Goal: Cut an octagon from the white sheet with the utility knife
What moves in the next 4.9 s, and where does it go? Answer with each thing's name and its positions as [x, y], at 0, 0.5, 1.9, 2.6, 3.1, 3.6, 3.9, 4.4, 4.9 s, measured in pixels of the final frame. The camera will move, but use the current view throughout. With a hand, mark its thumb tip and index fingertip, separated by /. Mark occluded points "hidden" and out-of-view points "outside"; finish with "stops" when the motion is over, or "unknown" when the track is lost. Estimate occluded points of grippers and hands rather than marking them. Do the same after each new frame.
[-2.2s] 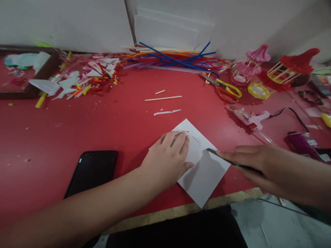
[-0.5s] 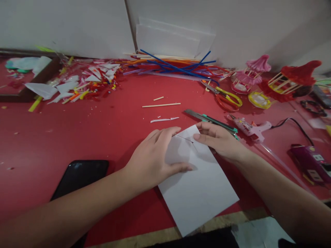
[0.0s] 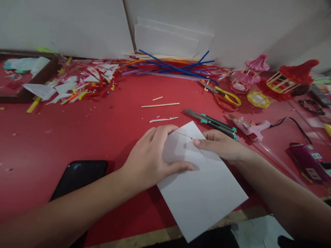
white sheet: [201, 183] [196, 174] [193, 167] [193, 165] [188, 165] stops
black and green utility knife: [212, 122] [212, 122] [212, 122] [213, 127] [213, 162] [217, 164] [217, 164] [213, 164] [212, 164]
left hand: [195, 169]/[177, 130] [192, 163]/[174, 132] [184, 163]/[179, 142] [185, 173]/[177, 146] [183, 177]/[175, 155] [182, 177]/[178, 154] [185, 177]/[182, 159] stops

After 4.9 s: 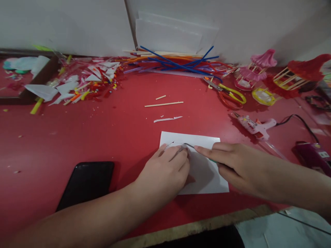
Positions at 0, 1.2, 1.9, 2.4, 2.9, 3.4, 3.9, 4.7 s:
white sheet: [194, 165] [195, 165] [195, 165] [195, 164] [195, 164] [198, 167] [208, 172] [193, 172]
black and green utility knife: [220, 164] [219, 163] [227, 167] [234, 166] [234, 152] [209, 117] stops
left hand: [192, 176]/[189, 159] [192, 175]/[188, 157] [191, 178]/[189, 155] [193, 177]/[189, 155] [190, 176]/[189, 155] [192, 179]/[177, 137] [194, 160]/[183, 125] [190, 160]/[190, 151]
right hand: [216, 164]/[192, 151] [216, 163]/[190, 154] [229, 174]/[197, 158] [233, 168]/[204, 149] [226, 154]/[205, 137] [205, 120]/[199, 113] [195, 137]/[196, 134] [206, 166]/[203, 165]

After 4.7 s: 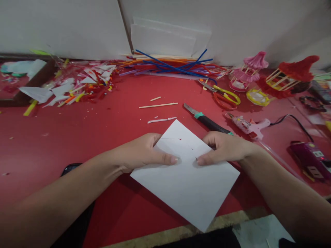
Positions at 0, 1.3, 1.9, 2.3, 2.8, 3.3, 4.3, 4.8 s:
white sheet: [185, 174] [181, 158] [182, 161] [183, 162] [181, 164] stops
black and green utility knife: [209, 123] [214, 116] [211, 152] [203, 158] [194, 153] [188, 147] [191, 146] hidden
left hand: [181, 161]/[183, 152] [157, 152]/[168, 137] [178, 179]/[175, 150] [181, 183]/[179, 150] [184, 186]/[176, 145] [186, 186]/[183, 143] [187, 183]/[178, 142] [187, 184]/[178, 143]
right hand: [197, 167]/[196, 166] [212, 123]/[213, 111] [203, 148]/[192, 133] [199, 156]/[182, 136] [196, 153]/[175, 138] [191, 159]/[170, 140] [199, 165]/[182, 150] unknown

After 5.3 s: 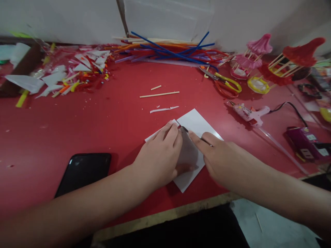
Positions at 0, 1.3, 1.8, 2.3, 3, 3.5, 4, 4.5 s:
black and green utility knife: hidden [215, 152] [218, 156] [225, 164] [237, 181] [247, 197] [237, 139] [213, 112]
left hand: [191, 167]/[181, 131] [189, 165]/[180, 132] [188, 165]/[180, 131] [191, 167]/[179, 131] [191, 166]/[180, 131] [191, 168]/[181, 132] [190, 160]/[180, 132] [181, 151]/[180, 128]

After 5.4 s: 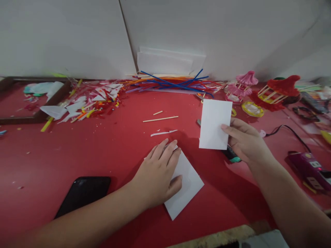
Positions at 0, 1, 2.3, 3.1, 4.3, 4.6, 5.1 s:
white sheet: [181, 183] [181, 170] [175, 177] [178, 177] [190, 158] [191, 163] [194, 165]
white rectangular offcut: [215, 125] [171, 66] [171, 62] stops
left hand: [178, 174]/[180, 152] [183, 173]/[181, 152] [162, 152]/[170, 147] [156, 157]/[172, 146] [171, 149]/[167, 152] [172, 154]/[168, 161] [173, 157]/[169, 165]
right hand: [220, 125]/[219, 123] [174, 65]/[176, 62] [185, 163]/[180, 151] [182, 173]/[178, 150] [198, 144]/[194, 140] [199, 146]/[194, 143] [200, 146]/[195, 144]

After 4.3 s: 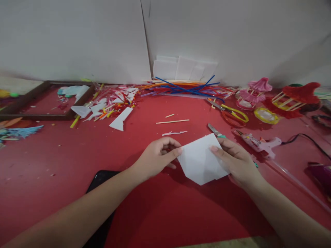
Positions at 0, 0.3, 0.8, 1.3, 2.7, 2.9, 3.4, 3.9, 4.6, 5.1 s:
white sheet: [203, 160] [204, 164] [207, 166] [204, 167] [184, 177] [186, 177] [188, 180] stops
black and green utility knife: [223, 139] [223, 139] [223, 139] [223, 139] [223, 139] [227, 144] [212, 157] [213, 168] [226, 189] [235, 188]
small white triangular scrap: hidden [179, 163] [180, 166] [177, 149] hidden hidden hidden hidden hidden hidden
left hand: [185, 149]/[179, 152] [186, 154]/[181, 160] [188, 156]/[182, 164] [180, 149]/[177, 154] [182, 161]/[184, 141] [187, 170]/[187, 152] [190, 208]/[200, 181] [196, 214]/[193, 170] [196, 213]/[195, 168] [200, 206]/[191, 167]
right hand: [211, 146]/[206, 143] [212, 148]/[206, 145] [212, 149]/[207, 147] [210, 152]/[215, 158] [219, 145]/[226, 137] [223, 145]/[221, 137] [213, 167]/[200, 155] [217, 180]/[197, 162] [236, 205]/[212, 200] [241, 196]/[215, 172]

